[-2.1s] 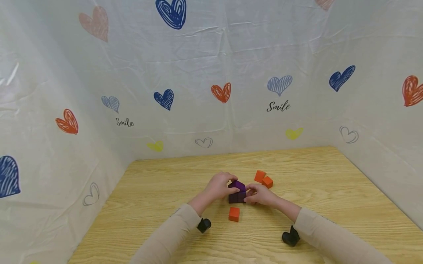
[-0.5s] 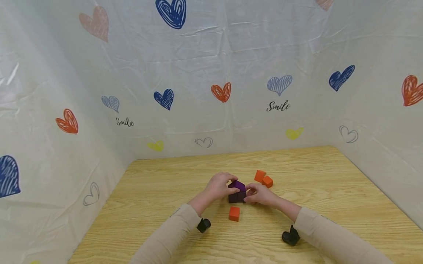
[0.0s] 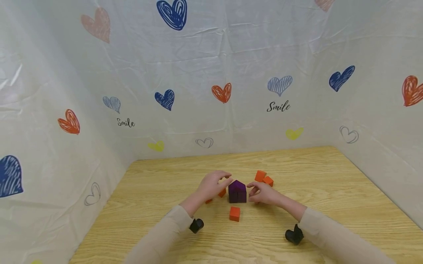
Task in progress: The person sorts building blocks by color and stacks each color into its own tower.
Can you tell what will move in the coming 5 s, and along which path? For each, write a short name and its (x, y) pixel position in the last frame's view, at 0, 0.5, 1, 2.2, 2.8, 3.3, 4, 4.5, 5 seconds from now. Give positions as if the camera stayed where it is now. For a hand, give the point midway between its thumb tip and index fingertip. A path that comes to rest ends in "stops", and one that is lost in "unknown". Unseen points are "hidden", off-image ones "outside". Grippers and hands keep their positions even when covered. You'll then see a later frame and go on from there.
red-orange cube block: (268, 181) (268, 181) (268, 181) (268, 181) (268, 181) (267, 183) (268, 185) (266, 195) (261, 205)
left hand: (231, 179) (219, 197) (229, 212) (231, 217) stops
right hand: (247, 196) (251, 207) (240, 214) (236, 214) (250, 206) (265, 180) (266, 184) (266, 196) (260, 205)

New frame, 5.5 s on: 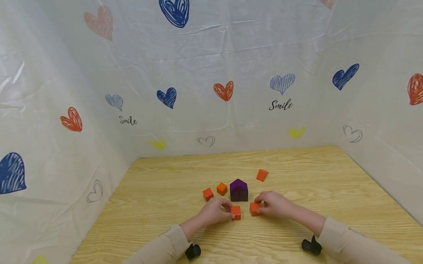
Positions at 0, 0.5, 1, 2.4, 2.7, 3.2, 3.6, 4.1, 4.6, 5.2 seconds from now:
red-orange cube block: (255, 209) (248, 210) stops
red-orange cube block: (208, 194) (208, 194) (208, 194) (208, 194) (208, 194) (208, 194) (209, 193) (216, 197) (225, 201) (238, 201)
left hand: (232, 215) (233, 214) (233, 214) (225, 197) (209, 187) (207, 197) (208, 197) (216, 198) (226, 204) (238, 204)
right hand: (254, 209) (248, 211) stops

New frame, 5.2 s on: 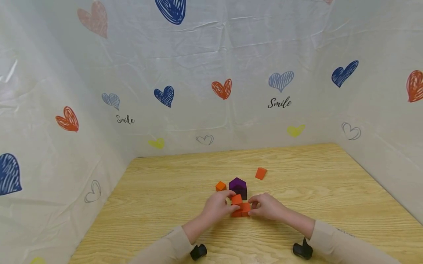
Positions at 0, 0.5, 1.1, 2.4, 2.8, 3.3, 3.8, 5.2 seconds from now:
red-orange cube block: (237, 200) (244, 202) stops
left hand: (236, 203) (243, 204) (244, 205) (244, 206) (243, 206) (242, 207) (240, 206) (220, 190)

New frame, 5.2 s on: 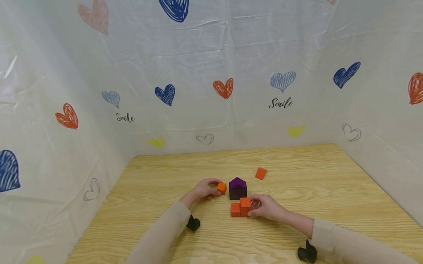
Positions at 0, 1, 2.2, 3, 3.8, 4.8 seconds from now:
bright orange cube block: (221, 188) (219, 191) (231, 201) (236, 204) stops
left hand: (220, 190) (216, 193) (229, 203) (234, 206) stops
right hand: (246, 211) (246, 211) (246, 211) (246, 212) (246, 212) (258, 187)

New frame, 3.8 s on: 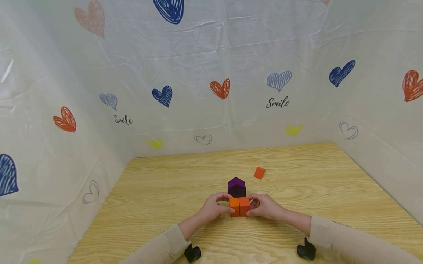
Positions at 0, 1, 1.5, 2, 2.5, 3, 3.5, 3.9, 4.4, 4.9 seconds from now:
orange triangular block: (259, 173) (259, 173) (259, 173) (260, 174) (260, 176) (260, 177) (260, 183) (254, 189) (244, 196) (239, 199)
right hand: (245, 211) (257, 187) (258, 169) (259, 172) (261, 176) (262, 178) (261, 185) (256, 191) (244, 198) (239, 201)

